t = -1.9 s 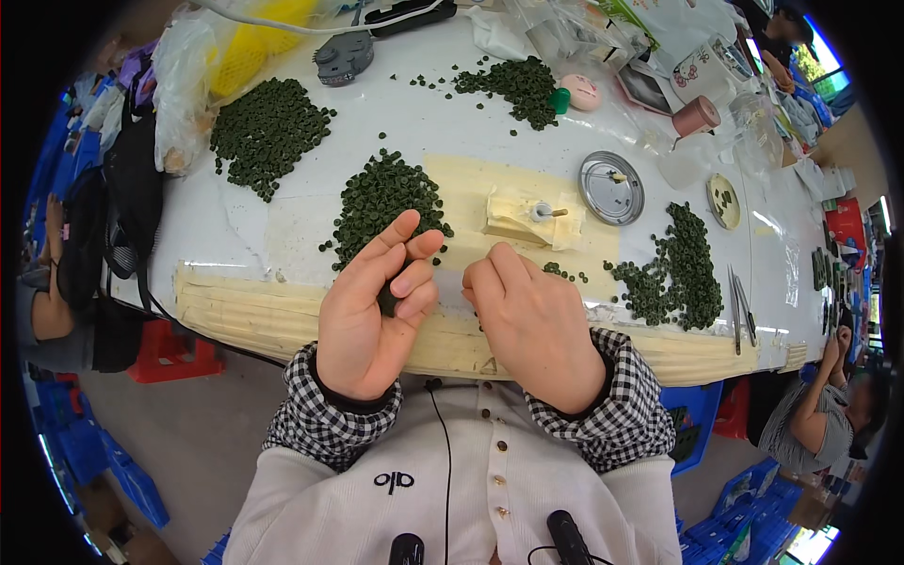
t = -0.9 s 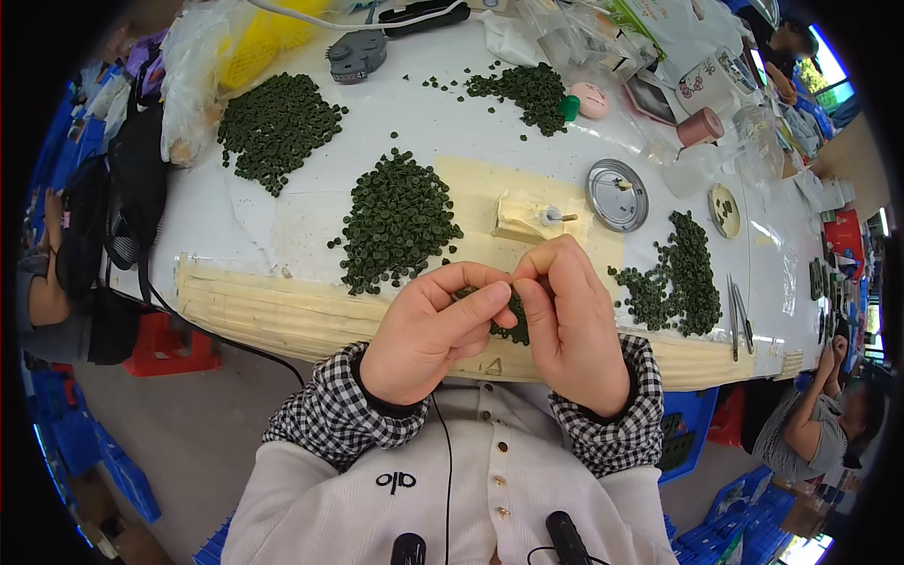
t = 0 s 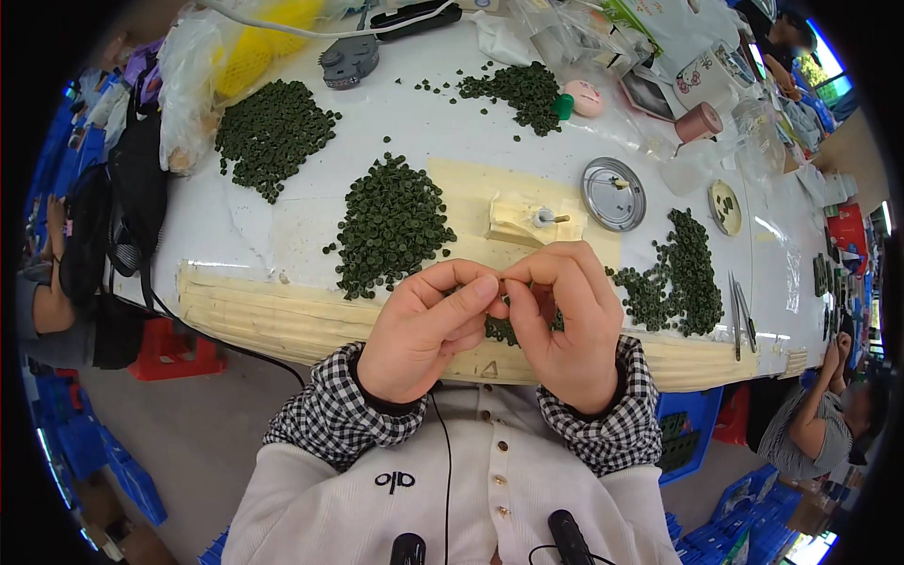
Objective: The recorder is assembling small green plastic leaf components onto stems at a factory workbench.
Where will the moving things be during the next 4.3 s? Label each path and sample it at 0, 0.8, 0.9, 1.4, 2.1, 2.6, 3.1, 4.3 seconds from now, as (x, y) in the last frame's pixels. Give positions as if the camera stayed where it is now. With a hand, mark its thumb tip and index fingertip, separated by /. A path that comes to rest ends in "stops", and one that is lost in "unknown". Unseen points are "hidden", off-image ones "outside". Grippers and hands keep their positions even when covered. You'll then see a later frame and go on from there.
handful of small green plastic caps: hidden (439, 323) (444, 313) (434, 323) hidden hidden hidden (444, 298)
small green plastic disc: (503, 281) (521, 276) (521, 275) (517, 276) (515, 277) (513, 278) (511, 280) (497, 294)
left hand: (476, 279)/(499, 285) (459, 259)/(494, 258) (454, 262)/(492, 264) (465, 271)/(496, 256) (459, 278)/(487, 266) (462, 270)/(492, 264) (473, 288)/(491, 265) (477, 307)/(482, 284)
right hand: (515, 284)/(521, 273) (534, 273)/(540, 266) (535, 271)/(541, 264) (531, 271)/(536, 267) (529, 275)/(535, 269) (527, 276)/(533, 269) (523, 278)/(530, 272) (513, 307)/(516, 296)

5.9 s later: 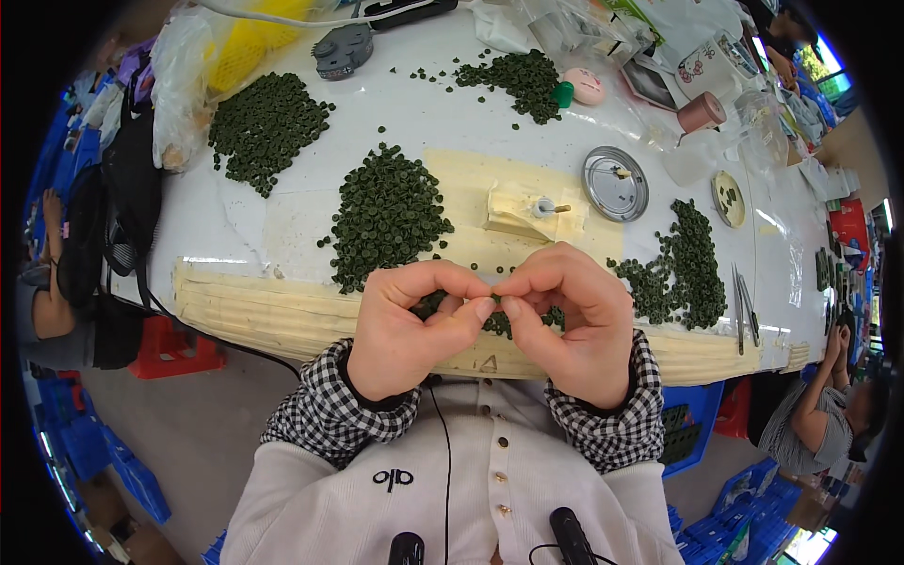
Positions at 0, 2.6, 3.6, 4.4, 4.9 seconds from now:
handful of small green plastic caps: (428, 304) (378, 317) (394, 288) (392, 305) hidden
left hand: (483, 306)/(487, 298) (389, 249)/(410, 224) (391, 243)/(424, 243) (403, 258)/(429, 240) (437, 267)/(456, 249)

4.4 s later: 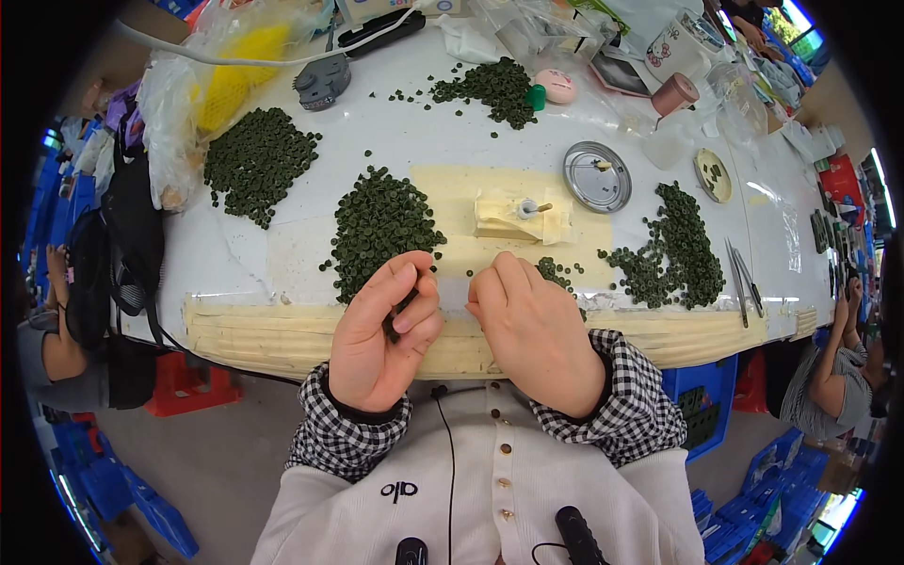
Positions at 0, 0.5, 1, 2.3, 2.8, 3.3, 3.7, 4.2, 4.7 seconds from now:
small green plastic cap: hidden hidden hidden (504, 283) (518, 312) (493, 297) (473, 303) (473, 311) (483, 309)
left hand: (401, 273)/(424, 253) (433, 278)/(450, 259) (441, 276)/(462, 259) (480, 278)/(501, 289) (497, 302)/(518, 307) (475, 297)/(487, 297) (456, 300)/(465, 310) (459, 309)/(471, 313) (462, 308)/(477, 310)
right hand: (490, 309)/(496, 300) (520, 297)/(510, 280) (511, 307)/(507, 299) (524, 296)/(519, 276) (524, 320)/(530, 301) (527, 378)/(535, 356) unknown

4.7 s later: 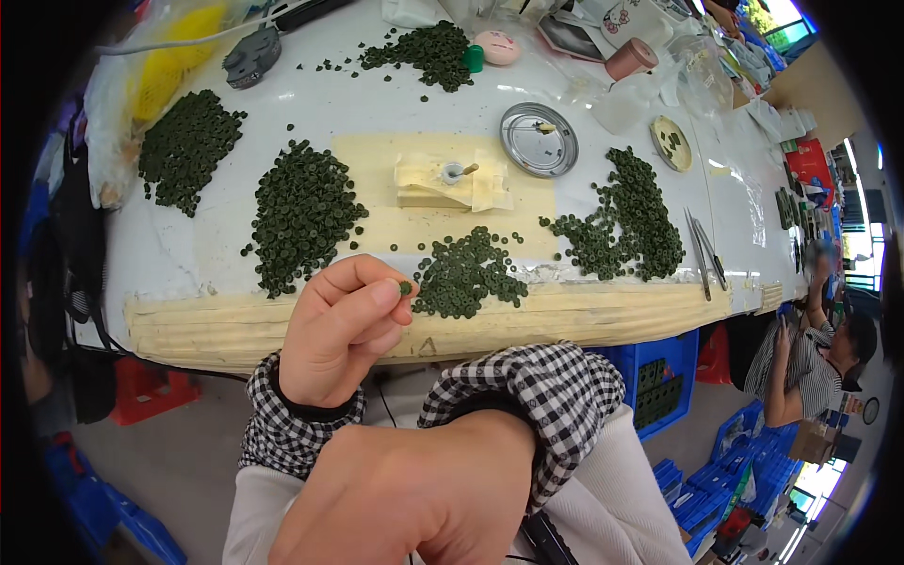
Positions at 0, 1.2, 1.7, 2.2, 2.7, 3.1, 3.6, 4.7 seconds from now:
handful of small green plastic caps: hidden hidden (358, 293) (358, 293) (361, 297) (332, 298) (298, 300) (351, 311)
small green plastic cap: (405, 287) (405, 281) (421, 270) (422, 273) (427, 276) (376, 239) hidden hidden
left hand: (382, 286)/(398, 288) (384, 285)/(400, 282) (407, 282)/(420, 272) (408, 279)/(421, 273) (414, 287)/(421, 276) (356, 251)/(372, 247) (294, 243)/(311, 218) (364, 258)/(390, 253)
right hand: outside (438, 397)/(445, 357) (441, 276)/(438, 262) (442, 275)/(434, 259) (444, 282)/(437, 265) (452, 275)/(452, 260) (427, 294)/(434, 284) (486, 259)/(467, 271)

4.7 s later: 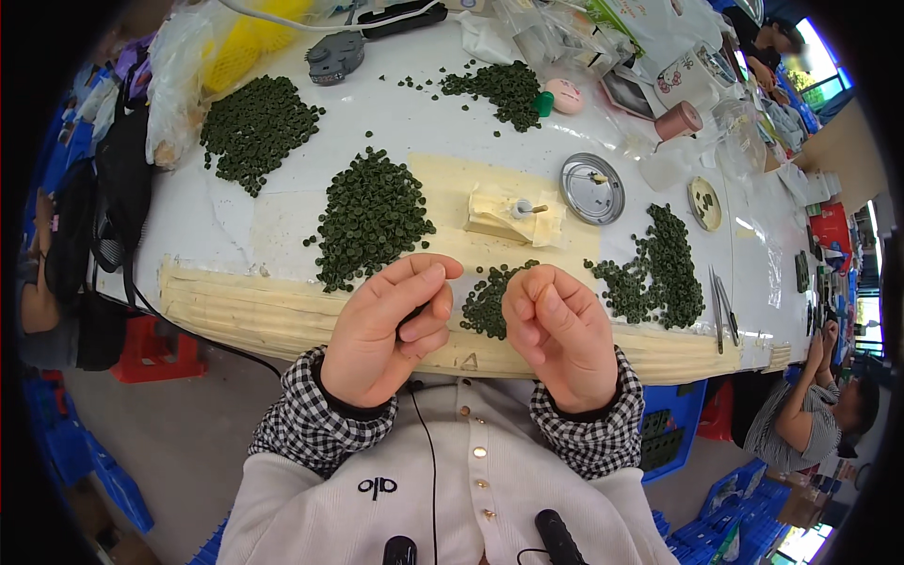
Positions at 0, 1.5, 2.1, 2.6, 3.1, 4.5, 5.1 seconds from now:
handful of small green plastic caps: (411, 316) (420, 311) (391, 298) hidden hidden (431, 297) (426, 300)
left hand: (431, 271)/(455, 270) (468, 298)/(478, 297) (391, 255)/(423, 248) (418, 258)/(451, 253) (434, 275)/(454, 258) (462, 286)/(478, 279) (469, 298)/(477, 284)
right hand: (543, 289)/(525, 297) (510, 309)/(511, 305) (477, 330)/(482, 321) (500, 315)/(493, 297) (519, 301)/(514, 282) (498, 305)/(496, 283) (497, 324)/(492, 293)

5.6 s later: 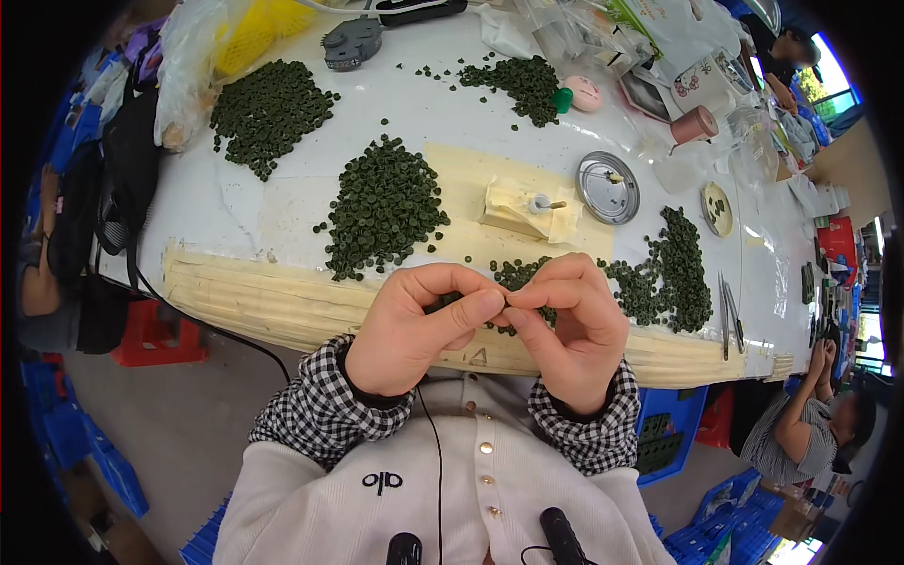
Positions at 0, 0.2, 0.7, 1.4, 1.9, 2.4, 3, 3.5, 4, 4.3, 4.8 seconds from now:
handful of small green plastic caps: (442, 301) (439, 303) (439, 301) (446, 304) (449, 316) (433, 303) (430, 303) (426, 303) (429, 308) (402, 301) (358, 288)
small green plastic cap: (506, 301) (503, 304) (505, 301) (504, 318) (504, 335) (500, 311) (499, 305) (495, 299) (499, 303) (480, 269) hidden
left hand: (485, 303)/(501, 303) (486, 303)/(501, 302) (485, 302)/(497, 302) (489, 317)/(498, 309) (486, 331)/(493, 328) (484, 315)/(497, 309) (482, 307)/(490, 309) (480, 306)/(489, 299) (484, 310)/(491, 302) (455, 274)/(469, 267) (369, 232)/(388, 206)
right hand: (510, 314)/(517, 297) (510, 312)/(514, 296) (508, 312)/(517, 293) (504, 321)/(513, 305) (499, 343)/(508, 322) (509, 318)/(509, 301) (506, 312)/(509, 294) (509, 306)/(512, 292) (507, 313)/(513, 298) (513, 298)/(522, 285) (488, 310)/(497, 301)

